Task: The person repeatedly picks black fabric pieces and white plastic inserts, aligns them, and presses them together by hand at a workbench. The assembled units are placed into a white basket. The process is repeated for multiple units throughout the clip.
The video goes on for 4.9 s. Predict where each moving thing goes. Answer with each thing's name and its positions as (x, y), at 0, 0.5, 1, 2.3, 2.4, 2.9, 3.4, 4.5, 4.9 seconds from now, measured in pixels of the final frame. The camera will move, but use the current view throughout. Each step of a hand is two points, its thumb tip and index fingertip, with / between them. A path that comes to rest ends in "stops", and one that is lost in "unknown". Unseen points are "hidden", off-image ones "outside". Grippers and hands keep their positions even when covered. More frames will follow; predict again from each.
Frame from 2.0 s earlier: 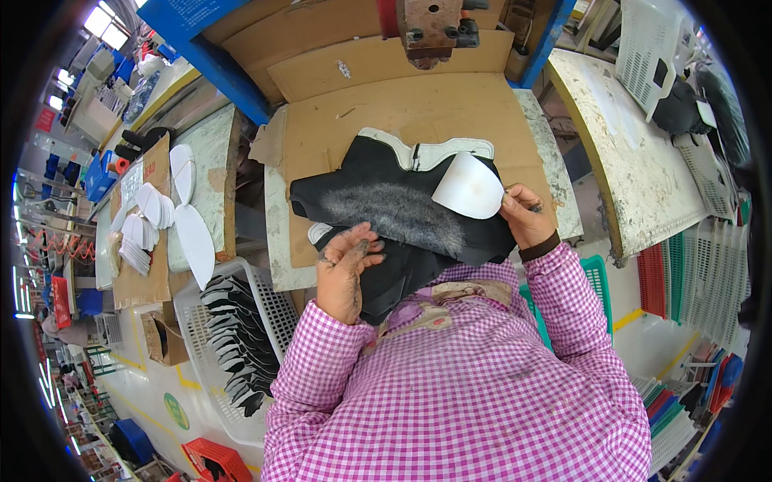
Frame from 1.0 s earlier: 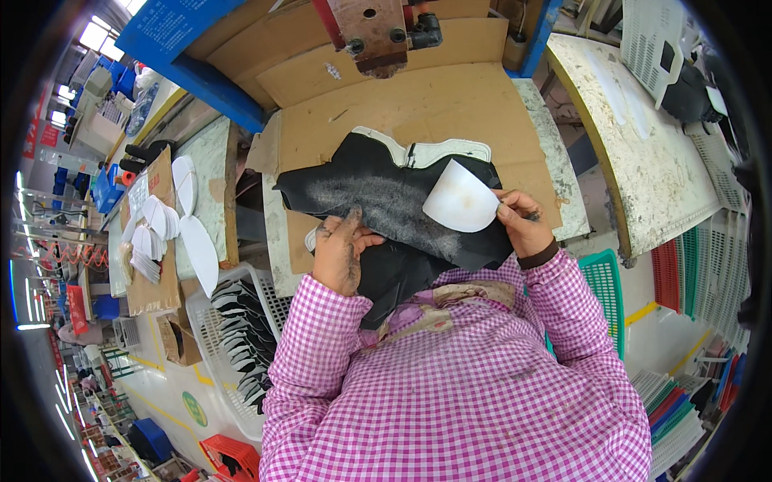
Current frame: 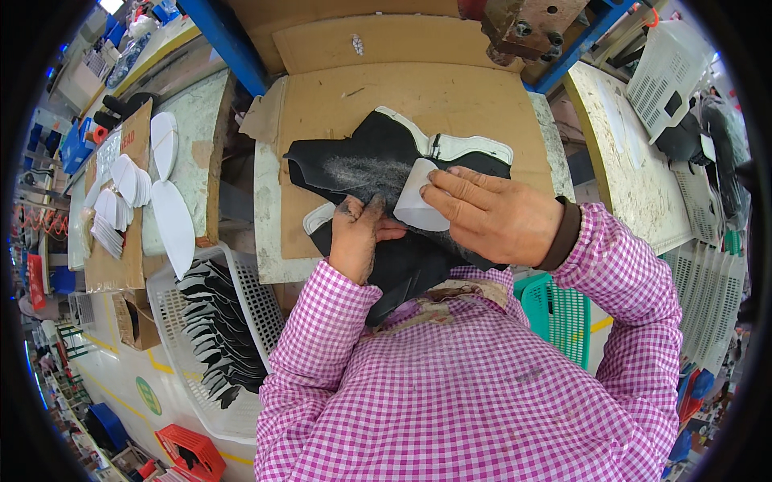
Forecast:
black fabric shoe upper with white collar: (376, 175) (374, 172) (374, 160) (400, 147) (400, 153) (426, 151) (452, 154) (372, 163) (311, 183)
white half-oval plastic insert: (420, 198) (415, 198) (406, 202) (397, 189) (409, 195) (434, 194) (442, 195) (371, 213) (325, 229)
left hand: (378, 197)/(379, 198) (376, 214)/(384, 193) (413, 212)/(410, 177) (368, 183)/(353, 167) (370, 187)/(353, 176) (402, 190)/(397, 174) (424, 209)/(408, 183) (359, 243)/(343, 231) (159, 315)/(185, 283)
right hand: (467, 230)/(465, 216) (466, 238)/(462, 219) (444, 219)/(429, 196) (500, 193)/(479, 184) (501, 193)/(485, 183) (472, 212)/(451, 184) (450, 200)/(450, 183) (388, 204)/(393, 187) (368, 228)/(353, 201)

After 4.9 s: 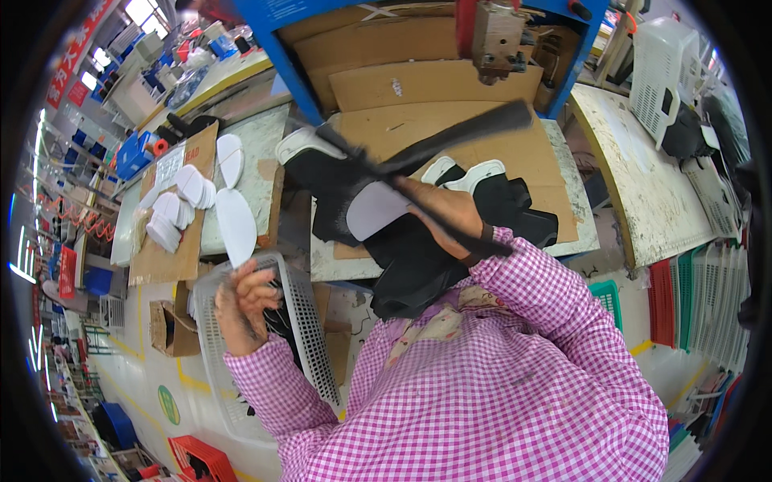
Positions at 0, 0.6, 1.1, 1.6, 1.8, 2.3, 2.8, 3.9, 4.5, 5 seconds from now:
black fabric shoe upper with white collar: (368, 175) (335, 281) (286, 288) (252, 373) (223, 384) (277, 389) hidden hidden hidden hidden
black fabric shoe upper with white collar: (422, 259) (422, 259) (422, 259) (422, 259) (422, 259) (422, 259) (454, 236) (435, 130) (433, 132) (513, 139)
left hand: (220, 278)/(248, 260) (280, 264)/(285, 247) (276, 325)/(272, 296) (252, 404)/(246, 387) (214, 424)/(208, 422) (277, 387)/(273, 388) (232, 333)/(226, 324) (364, 177)/(373, 174) (327, 186)/(324, 169) (406, 149)/(407, 138)
right hand: (409, 213)/(398, 186) (392, 261)/(356, 255) (361, 313)/(295, 238) (298, 363)/(277, 339) (298, 365)/(250, 330) (402, 259)/(379, 237) (452, 213)/(455, 182) (565, 174)/(535, 155) (544, 155)/(535, 146) (605, 189)/(601, 179)

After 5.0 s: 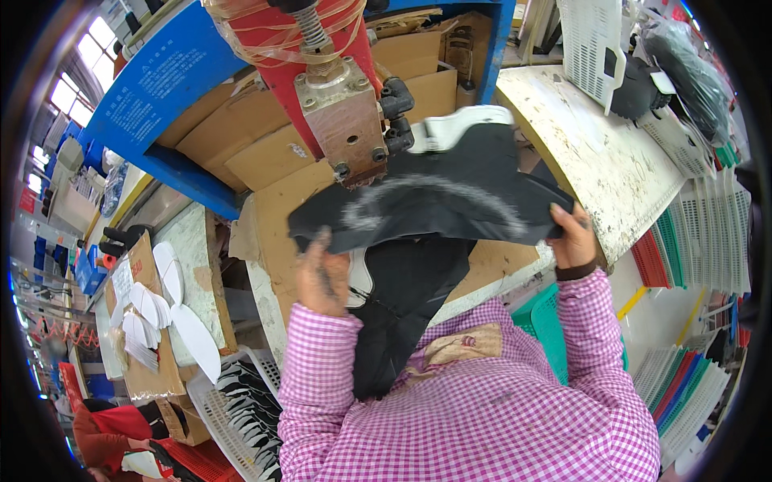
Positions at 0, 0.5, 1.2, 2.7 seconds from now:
black fabric shoe upper with white collar: (432, 193) (396, 216) (294, 227) (400, 214)
left hand: (318, 235)/(318, 218) (301, 261)/(292, 244) (214, 290)/(209, 272) (295, 261)/(282, 236)
right hand: (557, 204)/(550, 191) (517, 209)/(512, 198) (440, 185)/(430, 176) (537, 199)/(528, 187)

